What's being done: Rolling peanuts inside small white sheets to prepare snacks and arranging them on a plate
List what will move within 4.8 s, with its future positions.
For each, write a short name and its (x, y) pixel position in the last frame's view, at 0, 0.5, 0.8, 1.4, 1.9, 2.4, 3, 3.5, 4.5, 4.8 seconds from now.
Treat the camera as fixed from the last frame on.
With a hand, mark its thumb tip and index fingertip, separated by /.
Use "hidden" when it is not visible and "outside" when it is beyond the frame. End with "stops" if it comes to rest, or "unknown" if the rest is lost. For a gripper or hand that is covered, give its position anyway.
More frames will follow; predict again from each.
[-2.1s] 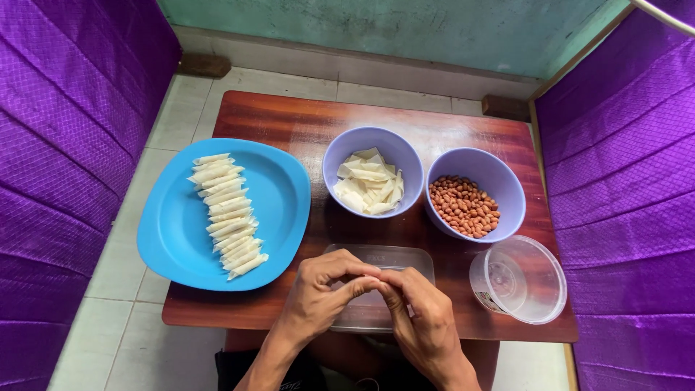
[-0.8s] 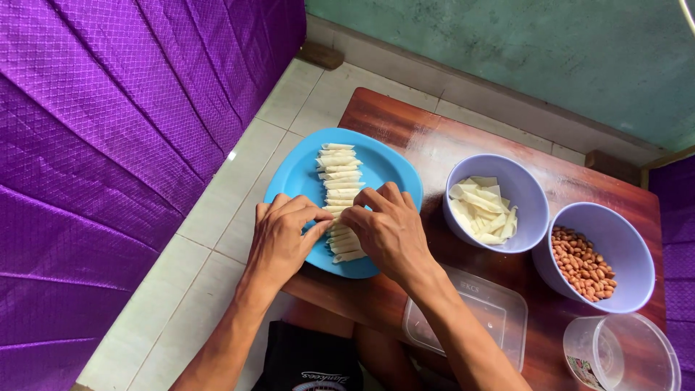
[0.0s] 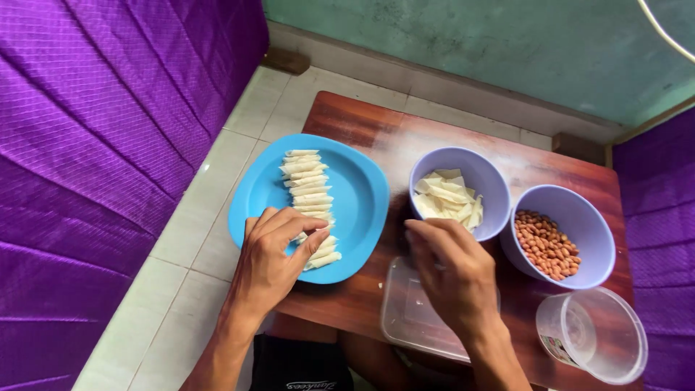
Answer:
purple bowl of white sheets: (459, 194) (459, 210) (454, 211) (456, 214) (455, 217) (453, 212) (448, 192) stops
white sheet for a peanut roll: hidden hidden hidden (460, 214) (457, 217) (452, 231) (460, 279) (450, 283) (468, 306) (455, 305)
left hand: (327, 236)/(325, 232) (424, 230)/(406, 198) (411, 236)/(405, 198) (417, 241)/(410, 198) (416, 246)/(406, 203) (415, 239)/(405, 195) (469, 287)/(462, 281) (445, 277)/(448, 269) (467, 337)/(464, 324) (439, 308)/(442, 303)
right hand: (416, 236)/(410, 223) (459, 273)/(456, 262) (449, 249)/(451, 246) (468, 224)/(472, 212) (463, 233)/(452, 227) (461, 237)/(446, 212) (464, 290)/(457, 299) (458, 295)/(458, 305) (466, 306)/(466, 279) (462, 304)/(466, 282)

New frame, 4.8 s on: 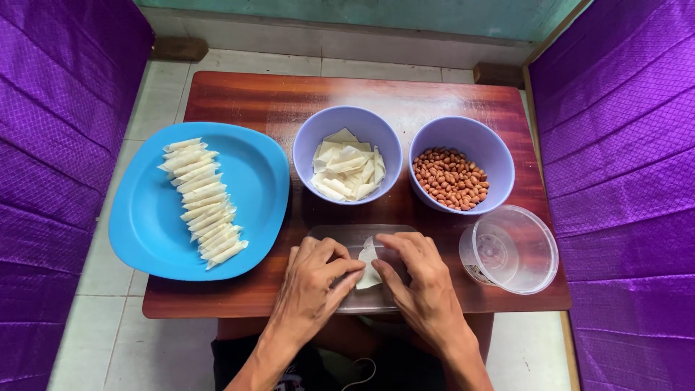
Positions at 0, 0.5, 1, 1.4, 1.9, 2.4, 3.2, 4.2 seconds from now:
purple bowl of peanuts: (462, 165) (462, 165) (462, 165) (462, 165) (462, 165) (453, 172) (449, 184) (452, 186)
white sheet for a peanut roll: (369, 266) (369, 259) (369, 261) (380, 267) (396, 278) stops
left hand: (361, 272)/(363, 266) (367, 273)/(367, 266) (369, 284)/(364, 275) (381, 291)/(372, 285) (381, 215)/(380, 191) (435, 214)/(441, 208) (429, 232)/(436, 222) (435, 234)/(441, 227)
right hand: (377, 264)/(377, 240) (373, 272)/(376, 264) (374, 276)/(380, 268) (387, 281)/(388, 277) (455, 193)/(450, 175) (450, 171)/(446, 166) (441, 194)/(436, 184) (435, 192)/(442, 196)

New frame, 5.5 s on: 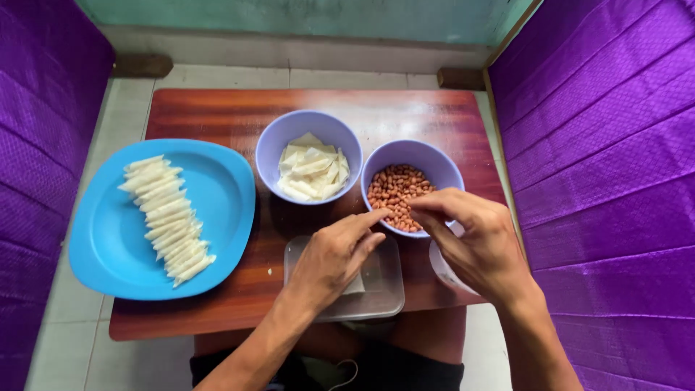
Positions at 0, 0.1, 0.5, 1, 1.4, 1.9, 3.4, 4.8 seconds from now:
white sheet for a peanut roll: (354, 283) (354, 283) (342, 276) (342, 277) (341, 277) (342, 276) (343, 271) (350, 269)
left hand: (386, 231)/(394, 211) (356, 251)/(360, 236) (339, 299)/(339, 292) (337, 298)/(336, 293) (338, 297)/(336, 291) (340, 293)/(338, 290) (339, 286)/(333, 281) (343, 280)/(338, 275)
right hand: (416, 214)/(406, 205) (398, 267)/(389, 252) (347, 295)/(340, 289) (350, 298)/(341, 286) (348, 298)/(341, 288) (345, 299)/(342, 290) (346, 289)/(345, 280) (347, 284)/(349, 275)

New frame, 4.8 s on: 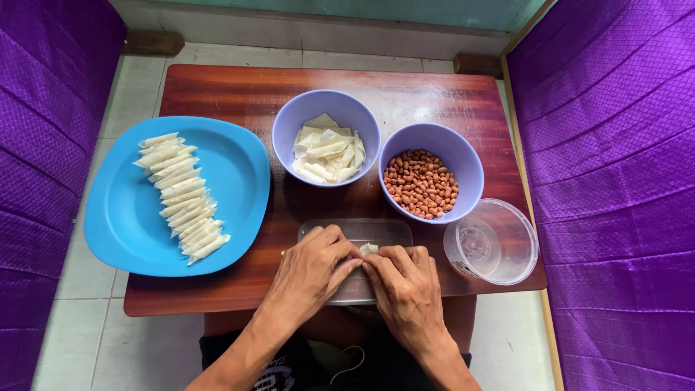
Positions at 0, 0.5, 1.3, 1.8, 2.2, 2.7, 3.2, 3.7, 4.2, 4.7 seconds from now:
left hand: (360, 262)/(355, 257) (361, 258)/(355, 255) (363, 258)/(368, 246) (364, 256)/(364, 250) (364, 254)/(362, 251) (364, 253)/(360, 250) (365, 249)/(361, 244) (354, 245)/(362, 228) (363, 258)/(364, 241) (359, 256)/(361, 245)
right hand: (365, 265)/(367, 257) (368, 260)/(369, 255) (371, 260)/(369, 253) (369, 260)/(368, 250) (371, 259)/(370, 252) (370, 259)/(374, 248) (371, 252)/(372, 247) (375, 248)/(371, 251) (370, 251)/(361, 258) (362, 258)/(351, 246)

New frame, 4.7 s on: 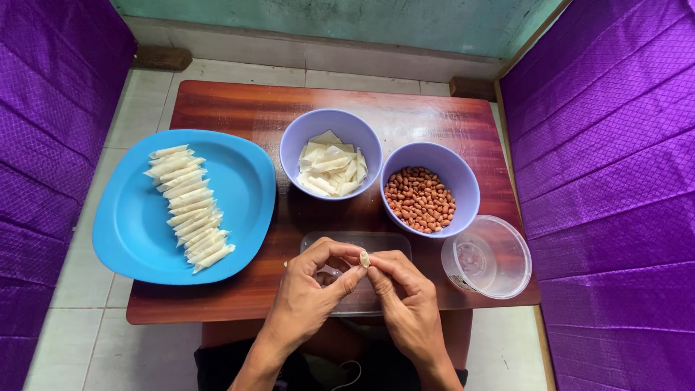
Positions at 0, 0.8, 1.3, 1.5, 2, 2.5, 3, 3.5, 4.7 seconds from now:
white sheet for a peanut roll: (365, 260) (363, 286) (366, 289) (369, 290) (333, 295) (293, 290) (218, 293) (168, 263) (169, 226)
left hand: (364, 269)/(366, 259) (372, 302)/(361, 279) (371, 292)/(375, 294) (362, 277)/(360, 276) (328, 278)/(332, 283) (288, 288)/(290, 290) (219, 291)/(225, 293) (151, 278)/(154, 270) (159, 239)/(165, 229)
right hand: (369, 271)/(358, 259) (364, 291)/(359, 300) (366, 295)/(373, 305) (371, 291)/(369, 301) (336, 295)/(339, 305) (292, 293)/(287, 292) (226, 300)/(215, 292) (190, 259)/(192, 258) (182, 226)/(186, 232)

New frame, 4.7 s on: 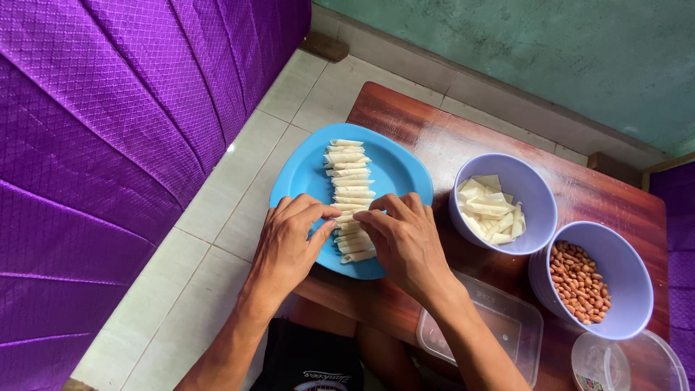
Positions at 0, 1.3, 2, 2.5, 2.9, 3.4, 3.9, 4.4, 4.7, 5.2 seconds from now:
purple bowl of white sheets: (504, 203) (489, 223) (493, 225) (496, 223) (497, 225) (522, 227) stops
small white sheet: hidden hidden hidden hidden (491, 222) (497, 231) (516, 257) (514, 248) (507, 261) (509, 268)
left hand: (333, 224)/(340, 217) (486, 240)/(503, 205) (474, 241)/(471, 243) (488, 233)/(494, 211) (483, 225)/(489, 222) (508, 228)/(502, 237) (505, 264)/(525, 246) (517, 253)/(510, 251) (499, 255)/(489, 252) (501, 262)/(507, 257)
right hand: (363, 222)/(360, 227) (478, 281)/(475, 267) (483, 279)/(478, 266) (481, 277)/(478, 267) (480, 278)/(477, 265) (524, 285)/(529, 269) (517, 270)/(525, 273) (521, 259)/(516, 256) (534, 296)/(535, 272) (567, 303)/(567, 286)

